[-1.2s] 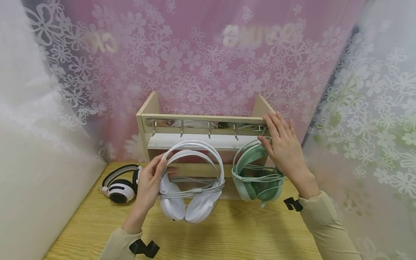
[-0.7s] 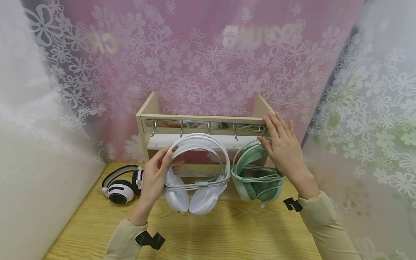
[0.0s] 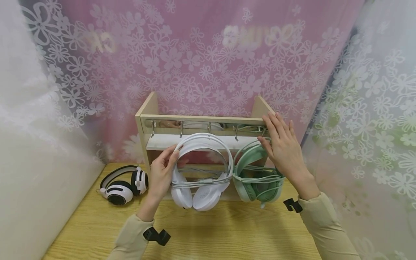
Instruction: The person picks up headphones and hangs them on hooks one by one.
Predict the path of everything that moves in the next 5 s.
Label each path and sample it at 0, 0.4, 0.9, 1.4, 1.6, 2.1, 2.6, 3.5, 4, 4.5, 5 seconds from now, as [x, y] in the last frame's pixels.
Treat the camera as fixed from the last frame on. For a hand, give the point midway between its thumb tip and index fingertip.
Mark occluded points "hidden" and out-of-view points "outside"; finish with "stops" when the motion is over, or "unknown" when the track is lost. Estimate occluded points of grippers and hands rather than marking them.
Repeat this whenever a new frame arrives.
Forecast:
left hand: [185, 148] [186, 149] [188, 150] [189, 153] [189, 153] [189, 154] [188, 155] [173, 158] [155, 167] [135, 165] [125, 172]

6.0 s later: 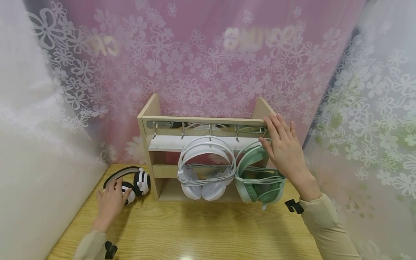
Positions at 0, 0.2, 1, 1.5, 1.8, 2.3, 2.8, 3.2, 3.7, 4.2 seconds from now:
black and white headphones: [127, 186] [127, 185] [126, 188] [126, 188] [126, 190] [126, 194] [127, 199] [128, 203] stops
left hand: [132, 183] [132, 184] [128, 186] [127, 188] [127, 190] [127, 196] [128, 201] [130, 206] [131, 209] [128, 205]

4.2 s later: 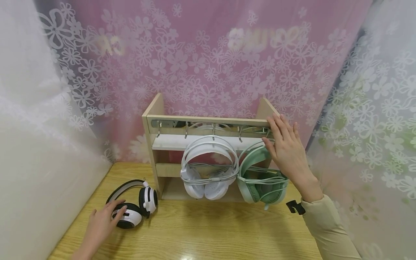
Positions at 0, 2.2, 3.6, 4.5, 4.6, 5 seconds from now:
black and white headphones: [132, 203] hidden [135, 209] [129, 210] [127, 211] [126, 205]

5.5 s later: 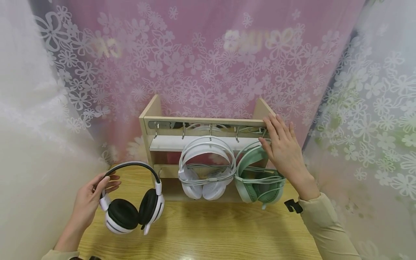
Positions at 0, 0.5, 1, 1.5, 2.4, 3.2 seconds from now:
black and white headphones: [132, 199] [135, 192] [137, 180] [138, 171] [148, 164] [150, 165]
left hand: [119, 176] [123, 168] [125, 157] [124, 146] [136, 141] [138, 142]

